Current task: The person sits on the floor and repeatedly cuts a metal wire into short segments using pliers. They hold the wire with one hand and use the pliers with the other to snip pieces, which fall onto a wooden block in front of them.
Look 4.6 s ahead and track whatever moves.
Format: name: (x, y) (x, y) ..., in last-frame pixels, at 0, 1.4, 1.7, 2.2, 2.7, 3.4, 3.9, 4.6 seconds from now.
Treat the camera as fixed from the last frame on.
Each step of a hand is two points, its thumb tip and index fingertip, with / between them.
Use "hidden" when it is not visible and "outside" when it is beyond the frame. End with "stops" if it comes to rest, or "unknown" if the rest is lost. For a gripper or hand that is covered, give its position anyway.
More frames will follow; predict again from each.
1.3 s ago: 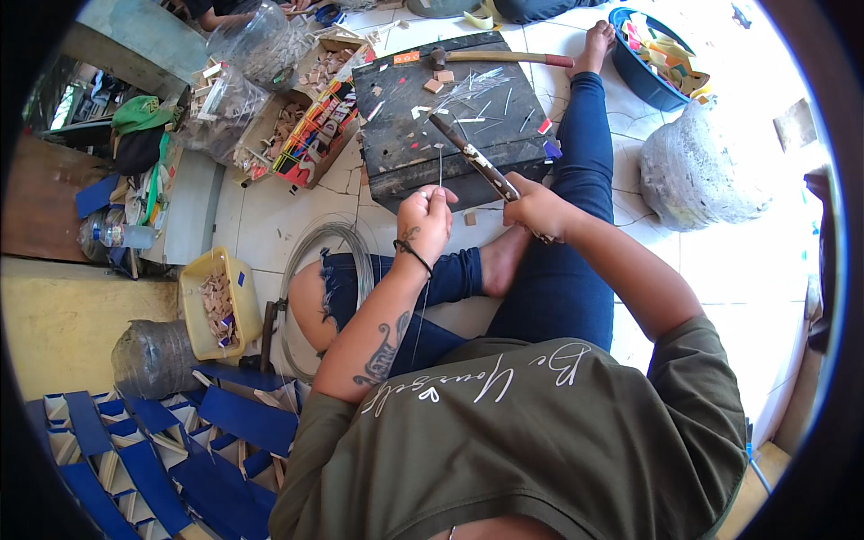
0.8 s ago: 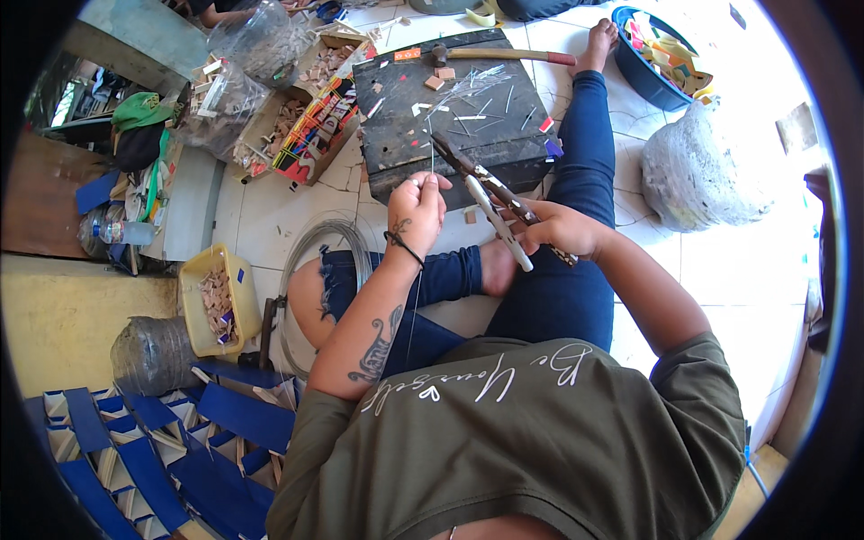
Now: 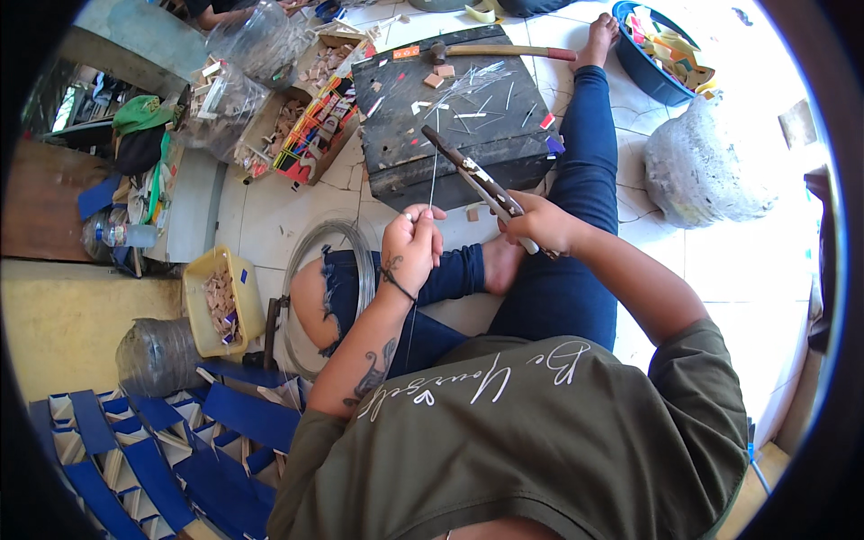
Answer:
metal pliers: (479, 180) (478, 174) (473, 166) (478, 152) (478, 192) (471, 175) (487, 179) (486, 191)
thin metal wire strand: (431, 205) (434, 198) (432, 191) (429, 186) (432, 180) stops
left hand: (429, 207)/(444, 217) (433, 199)/(448, 205) (432, 193)/(446, 199) (430, 186)/(445, 192) (433, 176)/(447, 184) (434, 166)/(449, 170) (430, 177)/(444, 173) (433, 166)/(448, 182)
right hand: (506, 231)/(499, 218) (506, 229)/(497, 219) (493, 219)/(495, 212) (508, 208)/(500, 191) (516, 240)/(489, 218) (502, 226)/(501, 211) (520, 232)/(493, 207) (532, 248)/(496, 208)

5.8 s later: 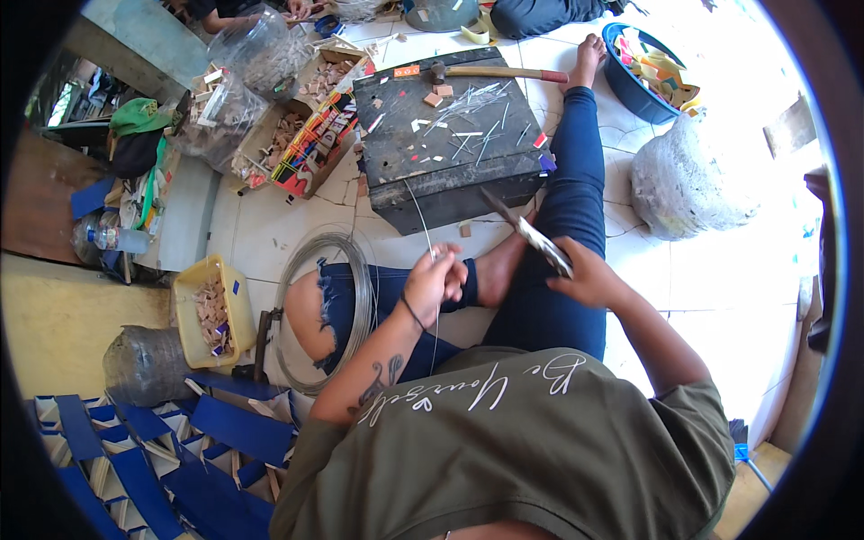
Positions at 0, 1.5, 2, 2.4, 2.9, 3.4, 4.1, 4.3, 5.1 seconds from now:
metal pliers: (535, 238) (570, 298) stops
thin metal wire strand: (431, 248) (413, 311) stops
left hand: (449, 250)/(457, 250) (331, 300)/(327, 285) (335, 288)/(333, 275) (338, 291)/(333, 274) (334, 297)/(330, 273) (339, 288)/(332, 273) (336, 287)/(331, 275) (336, 289)/(330, 278) (338, 297)/(340, 285)
right hand: (554, 281)/(554, 248) (497, 178)/(510, 135) (572, 145)/(577, 110) (517, 184)/(518, 142) (485, 191)/(485, 147) (495, 178)/(495, 134) (493, 166)/(491, 128) (497, 154)/(497, 115) (483, 175)/(481, 137)

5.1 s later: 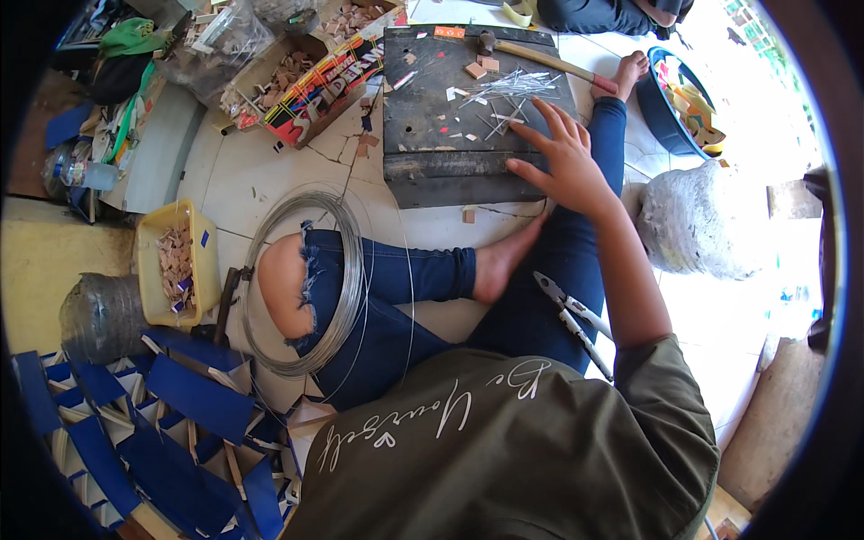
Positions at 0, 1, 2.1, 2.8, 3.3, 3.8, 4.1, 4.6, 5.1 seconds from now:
metal pliers: (570, 309) (570, 309) (579, 307) (507, 197) (504, 197) (498, 210) (494, 207) (511, 209) (507, 212)
thin metal wire strand: (412, 294) (408, 277) (403, 269) (449, 214) (455, 218) (452, 224) (454, 215) (459, 225) (460, 225)
left hand: (328, 276)/(332, 261) (406, 261)/(386, 230) (405, 271)/(427, 275) (451, 223)/(472, 251) (458, 229)/(466, 253) (455, 231)/(461, 252) (451, 223)/(456, 233) (457, 236)/(459, 240) (456, 234)/(459, 239)
right hand: (514, 166)/(519, 125) (528, 127)/(544, 99) (598, 349)/(598, 323) (538, 278)/(513, 233) (541, 270)/(515, 232) (524, 273)/(501, 236) (524, 279)/(495, 243) (540, 271)/(511, 245) (536, 276)/(509, 259)

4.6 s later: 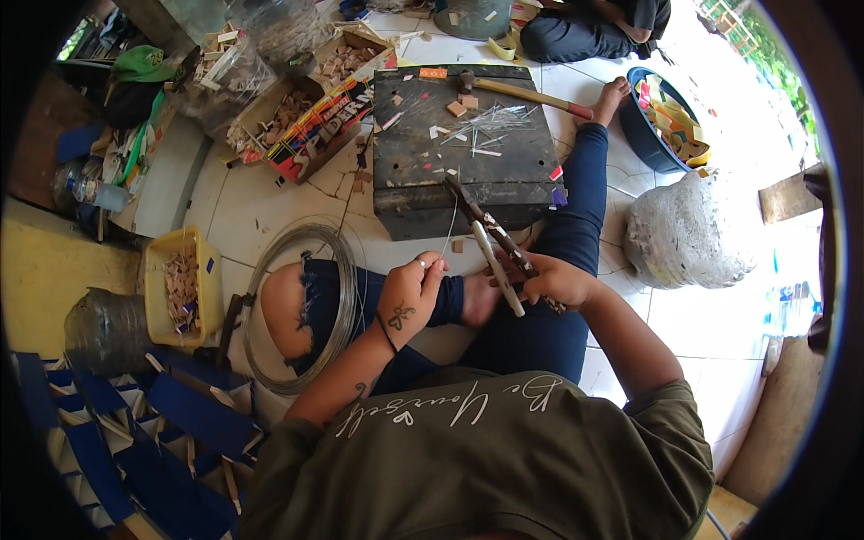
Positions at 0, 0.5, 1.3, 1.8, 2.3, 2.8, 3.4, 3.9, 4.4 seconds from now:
metal pliers: (491, 236) (488, 239) (497, 212) (500, 207) (489, 222) (494, 207) (500, 197) (503, 207) (504, 228)
thin metal wire strand: (443, 252) (444, 253) (454, 219) (445, 203) (451, 201) (454, 238) (456, 237) (448, 217) (448, 213)
left hand: (441, 263)/(444, 267) (441, 260)/(444, 265) (454, 227)/(461, 237) (445, 210)/(453, 220) (453, 206)/(457, 216) (451, 247)/(465, 254) (455, 245)/(467, 254) (448, 223)/(461, 230) (447, 219)/(460, 225)
right hand: (521, 293)/(494, 270) (518, 297)/(493, 284) (514, 264)/(508, 253) (526, 261)/(501, 227) (519, 284)/(491, 262) (506, 260)/(502, 254) (519, 253)/(521, 243) (527, 251)/(504, 223) (528, 285)/(498, 247)

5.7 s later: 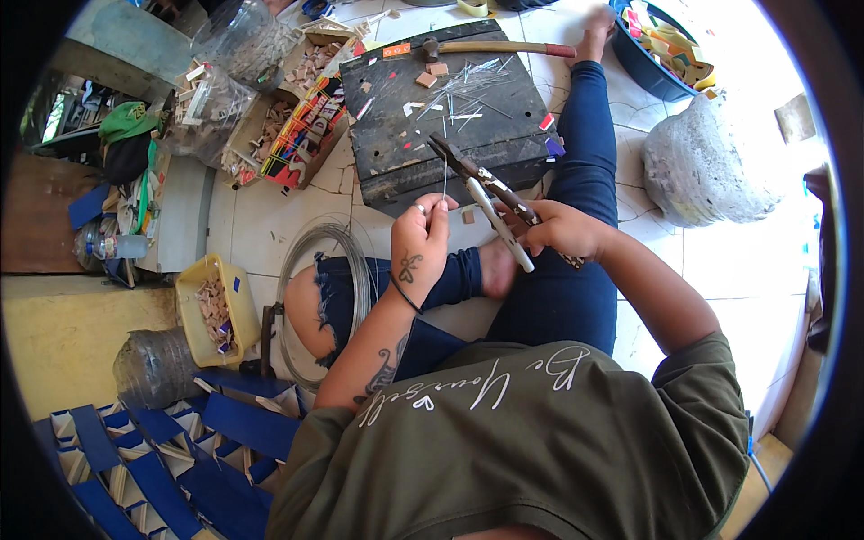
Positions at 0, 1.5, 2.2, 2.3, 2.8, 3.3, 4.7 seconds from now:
metal pliers: (487, 190) (482, 189) (475, 183) (475, 185) (477, 174) (481, 168) (474, 180)
thin metal wire strand: (444, 196) (439, 201) (435, 187) (434, 188) (431, 183) (427, 177) (430, 159)
right hand: (530, 246)/(498, 219) (525, 243)/(492, 213) (510, 235)/(491, 229) (502, 235)/(489, 229) (502, 224)/(496, 213) (514, 223)/(487, 198) (492, 231)/(492, 217)

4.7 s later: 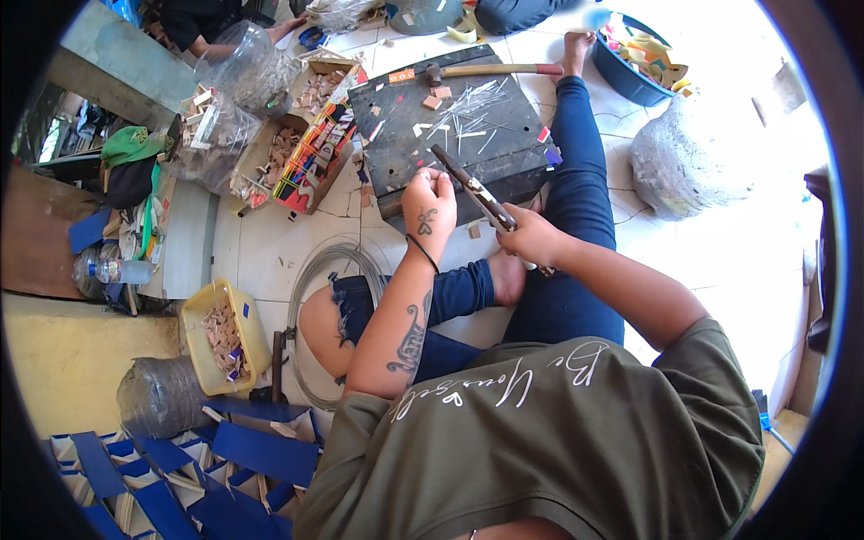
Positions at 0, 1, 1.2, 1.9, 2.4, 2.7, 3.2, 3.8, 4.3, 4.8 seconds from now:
metal pliers: (481, 193) (591, 265) (588, 276) hidden hidden hidden hidden (593, 273) (623, 255) (635, 253)
coil of metal wire: (337, 324) (337, 324) (337, 324) (338, 331) (271, 280) (182, 263) (222, 282) (234, 295) stops
left hand: (446, 173)/(445, 181) (420, 378)/(376, 346) (415, 438)/(375, 391) (361, 384)/(351, 362) (236, 305)/(231, 312) (144, 272)/(139, 278) (209, 304)/(200, 292) (218, 350)/(206, 331) (223, 395)/(192, 368) (256, 364)/(212, 311)
right hand: (501, 239)/(499, 227) (603, 309)/(615, 260) (581, 293)/(588, 228) (535, 313)/(516, 277) (533, 282)/(515, 248) (526, 265)/(511, 231) (509, 276)/(494, 243) (601, 305)/(607, 247) (623, 262)/(624, 256) (631, 267)/(642, 263)

